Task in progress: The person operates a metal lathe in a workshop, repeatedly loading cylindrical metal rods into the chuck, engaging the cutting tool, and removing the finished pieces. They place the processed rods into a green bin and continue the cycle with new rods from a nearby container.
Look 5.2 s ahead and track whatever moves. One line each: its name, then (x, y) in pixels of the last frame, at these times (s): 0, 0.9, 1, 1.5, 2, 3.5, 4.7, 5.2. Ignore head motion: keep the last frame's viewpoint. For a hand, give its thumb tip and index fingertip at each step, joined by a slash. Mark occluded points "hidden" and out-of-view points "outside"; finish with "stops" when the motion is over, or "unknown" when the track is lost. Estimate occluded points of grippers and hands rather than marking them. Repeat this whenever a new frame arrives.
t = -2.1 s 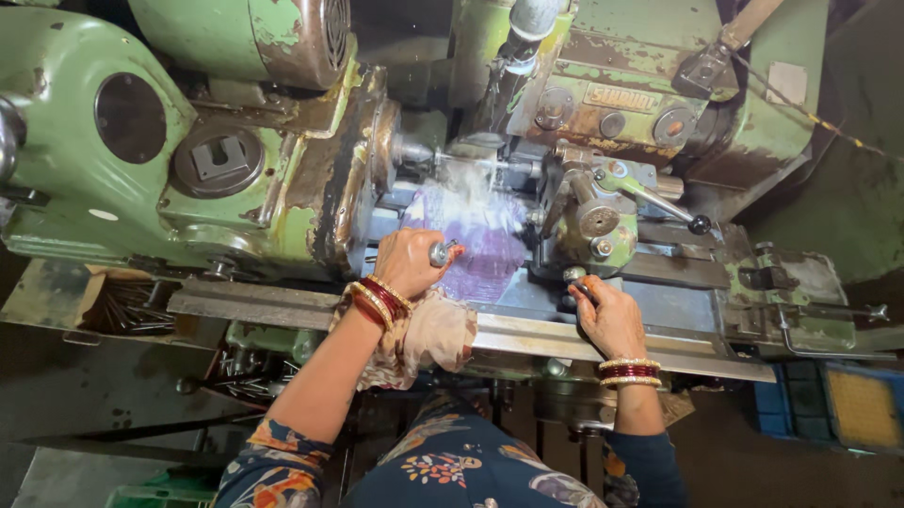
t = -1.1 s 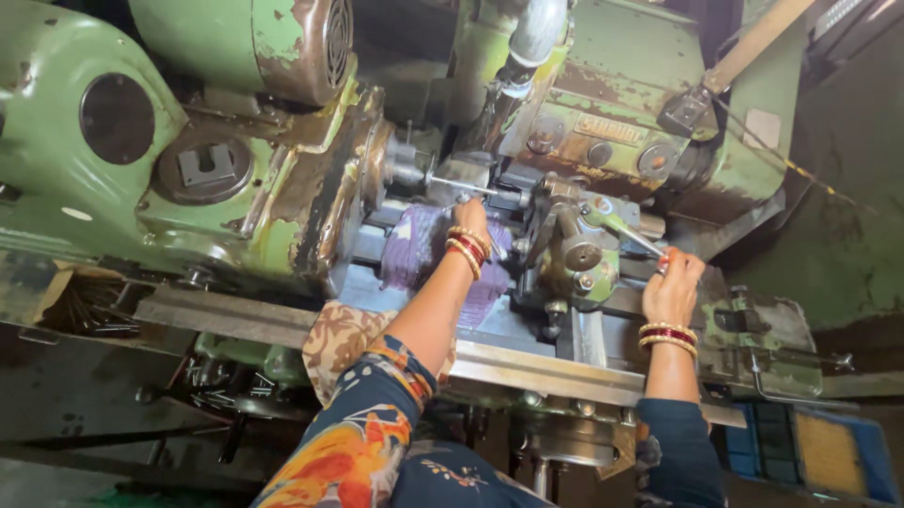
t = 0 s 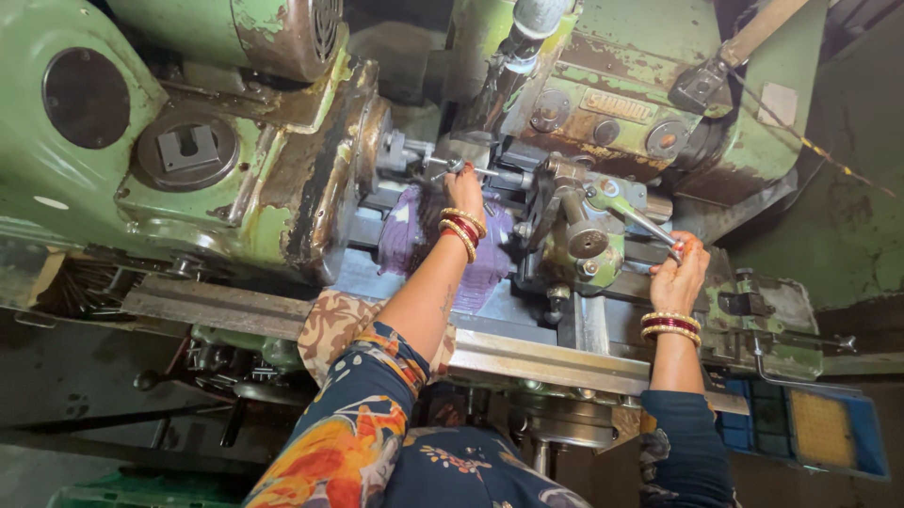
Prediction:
thin steel rod: (449, 179) (449, 178) (450, 178) (476, 196) (444, 169) hidden outside outside
round metal drive collar: (456, 167) (453, 166) (454, 166) (454, 167) (454, 157) hidden (252, 438) (219, 452)
left hand: (467, 162)/(472, 168) (464, 162)/(468, 168) (464, 162)/(467, 166) (465, 163)/(470, 168) (463, 155)/(466, 168) (471, 179)/(462, 187) (218, 466)/(199, 449) (192, 483)/(167, 462)
right hand: (680, 256)/(674, 235) (680, 254)/(673, 235) (680, 252)/(674, 235) (680, 253)/(675, 235) (674, 241)/(670, 232) (822, 350)/(833, 332) (272, 420)/(269, 429) (226, 443)/(223, 451)

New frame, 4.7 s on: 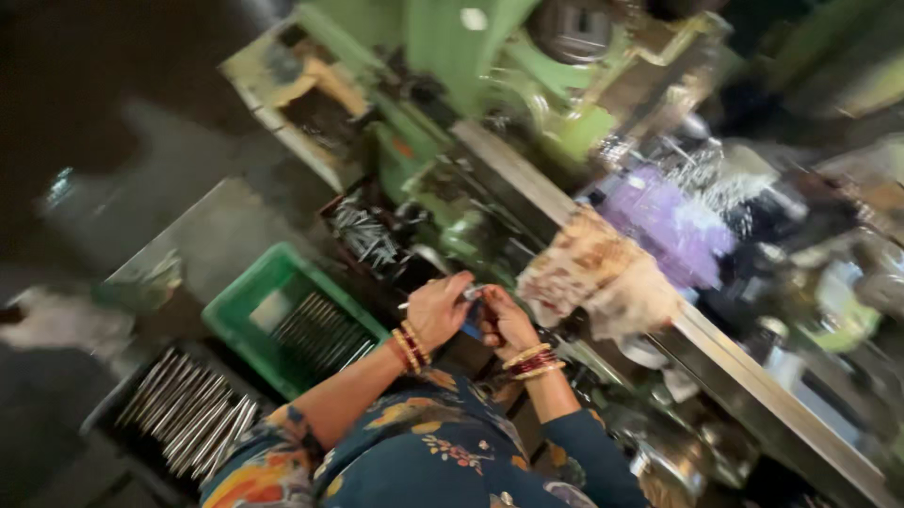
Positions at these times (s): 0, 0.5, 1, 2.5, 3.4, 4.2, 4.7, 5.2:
thin steel rod: (435, 299) (400, 295) (414, 314) hidden hidden hidden hidden hidden
thin steel rod: hidden hidden hidden hidden (459, 307) (438, 301) (503, 343) (523, 316)
round metal drive collar: (472, 294) (442, 289) (429, 302) (552, 295) (486, 273) (482, 313) (518, 350) (510, 322)
left hand: (470, 294)/(468, 273) (436, 297)/(435, 270) (440, 304)/(423, 288) (273, 340)/(271, 329) (477, 290)/(481, 264) (496, 321)/(479, 308) (528, 365)/(507, 351) (539, 320)/(508, 321)
right hand: (491, 289)/(485, 295) (460, 284)/(454, 289) (461, 301)/(456, 308) (563, 304)/(564, 313) (503, 286)/(493, 295) (503, 310)/(495, 339) (533, 342)/(516, 363) (738, 375)/(727, 371)

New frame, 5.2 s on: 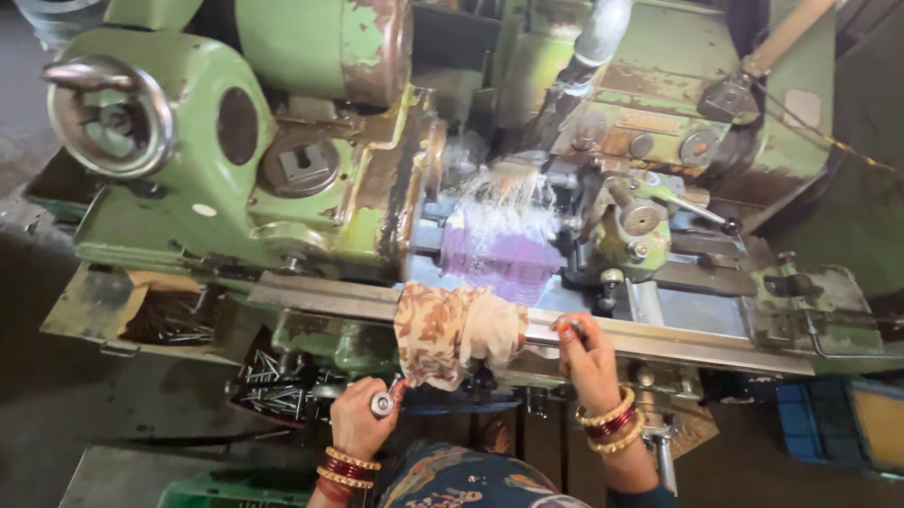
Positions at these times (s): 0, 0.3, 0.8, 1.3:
thin steel rod: (390, 391) (419, 370) (504, 334) (542, 222)
round metal drive collar: (381, 404) (409, 387) (489, 351) hidden
left hand: (405, 386)/(380, 404) (433, 363)/(407, 382) (522, 322)/(489, 333) (530, 163)/(532, 170)
right hand: (563, 330)/(556, 332) (608, 314)/(602, 317) (689, 278)/(688, 276) (757, 210)/(752, 200)

